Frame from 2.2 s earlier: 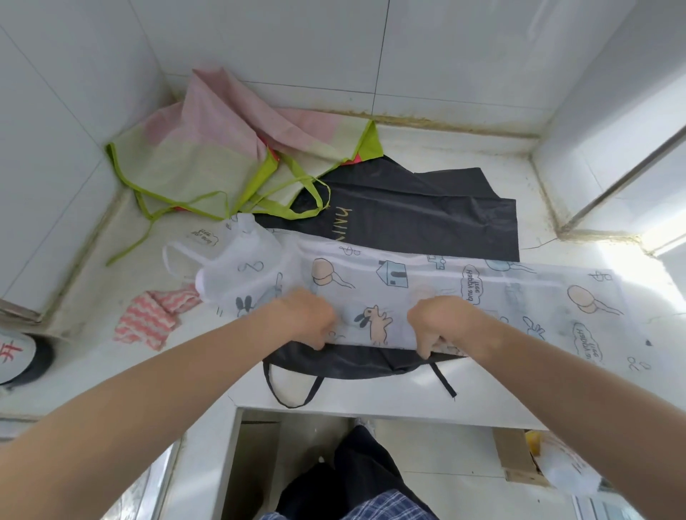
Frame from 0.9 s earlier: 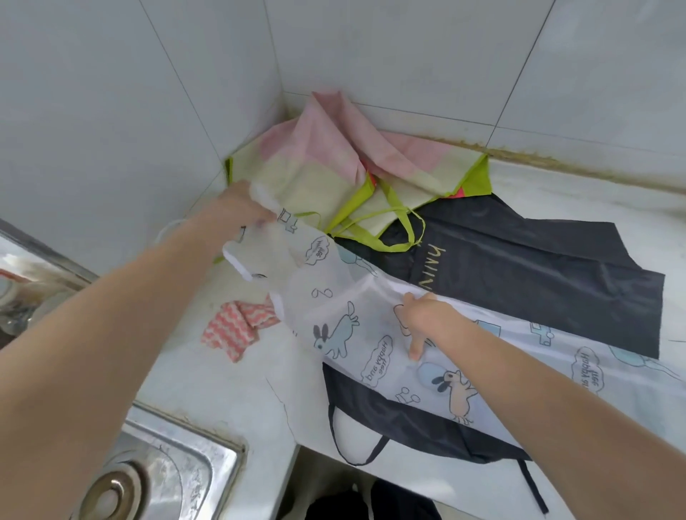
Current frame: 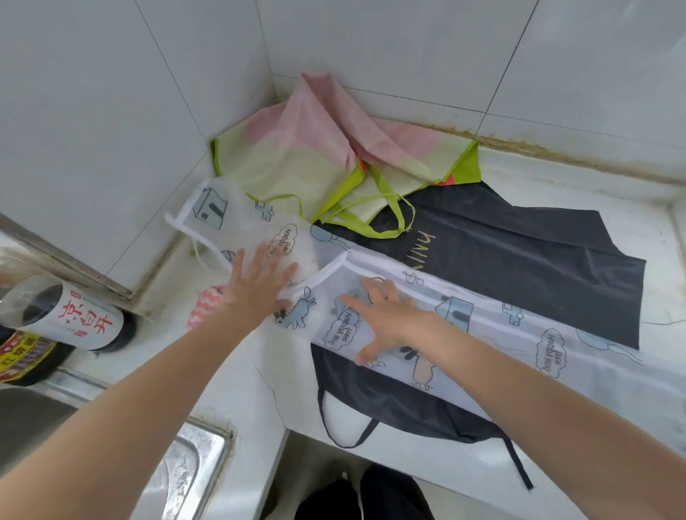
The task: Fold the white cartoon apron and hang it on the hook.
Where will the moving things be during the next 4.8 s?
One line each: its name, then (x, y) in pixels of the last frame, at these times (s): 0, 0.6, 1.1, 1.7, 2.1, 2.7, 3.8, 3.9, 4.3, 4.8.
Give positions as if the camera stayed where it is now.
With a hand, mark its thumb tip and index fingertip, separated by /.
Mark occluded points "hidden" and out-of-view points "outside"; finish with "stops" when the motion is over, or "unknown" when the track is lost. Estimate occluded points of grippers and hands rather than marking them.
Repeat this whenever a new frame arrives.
white cartoon-print apron: (445, 327) (416, 321) (442, 259) (453, 254) (454, 274) (463, 305) (484, 319) (482, 318) (478, 316) (473, 303)
left hand: (289, 296)/(295, 255) (313, 330)/(331, 305) (318, 207)/(334, 195) (423, 309)/(438, 285) (404, 288)/(399, 276) (413, 342)/(394, 322) (440, 432)/(434, 456) (437, 426)/(423, 451) (420, 406)/(403, 398) (458, 431)/(455, 384)
right hand: (358, 359)/(342, 290) (428, 278)/(428, 276) (431, 197)/(436, 193) (484, 232)/(504, 222) (505, 315)/(516, 311) (539, 380)/(552, 370) (533, 409)/(556, 433) (533, 397)/(576, 426) (545, 388)/(560, 419) (538, 456)/(509, 376)

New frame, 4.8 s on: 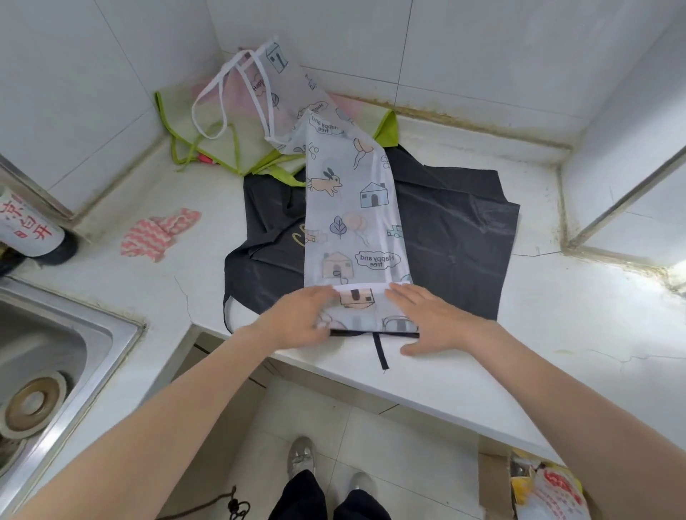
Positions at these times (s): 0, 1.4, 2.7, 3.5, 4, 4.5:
white cartoon-print apron: (352, 220) (333, 187) (309, 202) (304, 206) (305, 174) (313, 180)
left hand: (332, 322)/(339, 290) (295, 237)/(293, 252) (272, 246)/(271, 254) (288, 247)/(301, 225) (259, 185)/(275, 207) (263, 236)/(266, 195)
right hand: (399, 345)/(387, 287) (375, 252)/(382, 255) (345, 235)/(347, 239) (334, 278)/(328, 233) (337, 205)/(338, 203) (339, 194)/(354, 212)

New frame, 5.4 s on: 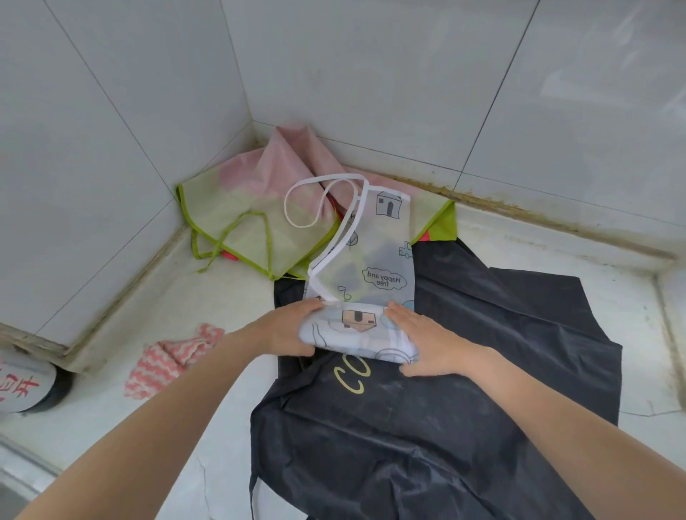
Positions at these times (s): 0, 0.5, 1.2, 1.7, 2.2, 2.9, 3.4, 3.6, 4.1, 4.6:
white cartoon-print apron: (364, 289) (360, 333) (365, 327) (372, 332) (388, 326) (391, 315) (377, 348) (373, 350) (385, 338) (469, 314)
left hand: (313, 347)/(323, 301) (317, 352)/(314, 359) (348, 289)/(338, 294) (336, 315)/(332, 301) (406, 307)/(385, 296) (402, 350)/(410, 330) (352, 378)/(349, 343) (338, 380)/(356, 322) (391, 320)/(382, 301) (389, 215)/(404, 229)
right hand: (398, 366)/(386, 305) (393, 331)/(394, 326) (379, 257)/(385, 264) (394, 280)/(392, 275) (397, 258)/(380, 250) (396, 280)/(384, 272) (403, 385)/(386, 358) (420, 397)/(397, 351) (422, 324)/(411, 304) (496, 269)/(478, 267)

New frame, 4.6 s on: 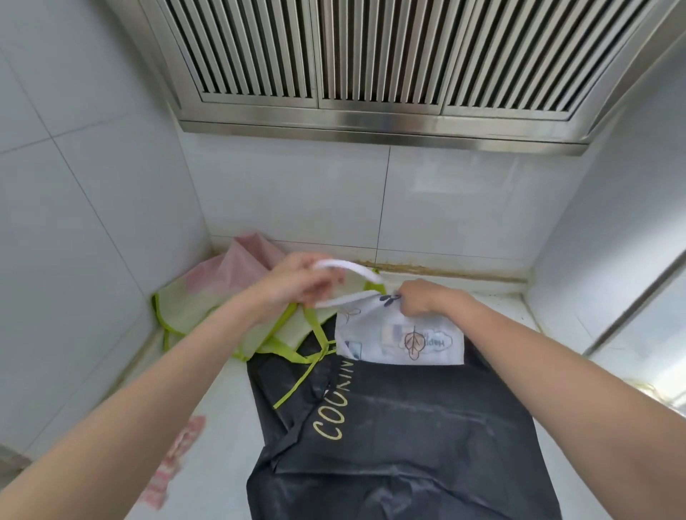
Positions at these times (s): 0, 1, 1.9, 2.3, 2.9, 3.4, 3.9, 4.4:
white cartoon-print apron: (397, 332) (369, 259) (321, 240) (295, 221) (313, 220) (320, 254) (336, 273) (415, 332)
left hand: (332, 276)/(342, 282) (305, 299)/(323, 296) (324, 226)/(317, 229) (289, 208)/(293, 202) (305, 217)/(314, 215) (328, 250)/(335, 245) (340, 265)/(348, 258) (415, 223)/(420, 205)
right hand: (408, 302)/(399, 306) (402, 248)/(395, 249) (329, 236)/(357, 243) (368, 272)/(368, 297) (360, 166)/(360, 154) (347, 198)/(376, 212) (359, 215)/(369, 218) (400, 252)/(411, 250)

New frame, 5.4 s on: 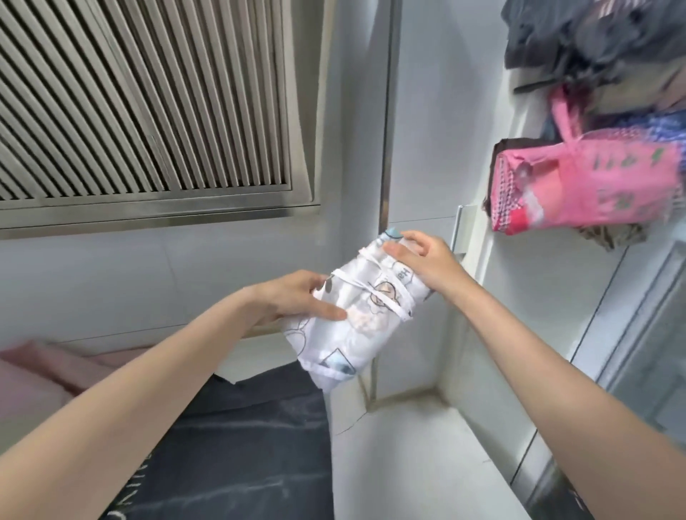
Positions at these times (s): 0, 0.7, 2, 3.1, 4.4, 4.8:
white cartoon-print apron: (357, 311) (383, 309) (429, 191) outside outside outside
left hand: (341, 317)/(338, 307) (364, 302)/(352, 275) (400, 209)/(389, 211) outside outside (361, 106)/(342, 98)
right hand: (380, 243)/(387, 251) (389, 242)/(382, 250) (493, 135)/(488, 145) outside outside (353, 61)/(342, 65)

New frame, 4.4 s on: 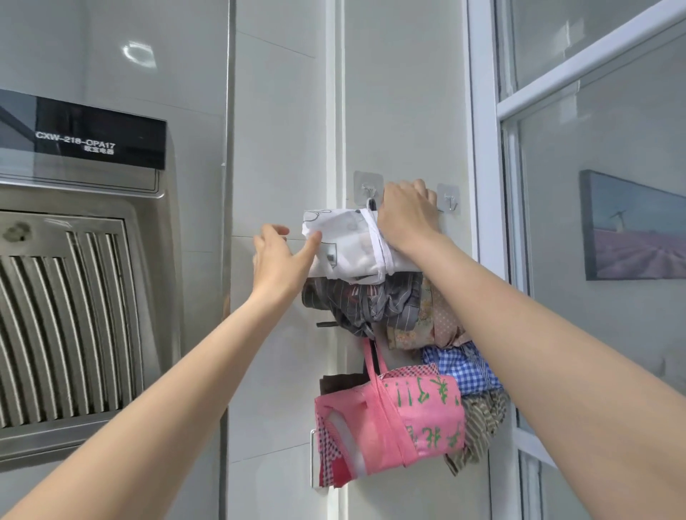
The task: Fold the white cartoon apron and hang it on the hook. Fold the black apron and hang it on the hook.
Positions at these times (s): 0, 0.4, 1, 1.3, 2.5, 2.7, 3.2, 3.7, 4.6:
white cartoon-print apron: (359, 244) (342, 263) hidden hidden hidden hidden hidden hidden hidden
left hand: (314, 228)/(286, 227) (156, 374)/(148, 360) unknown
right hand: (395, 199)/(387, 201) (142, 344)/(141, 340) unknown

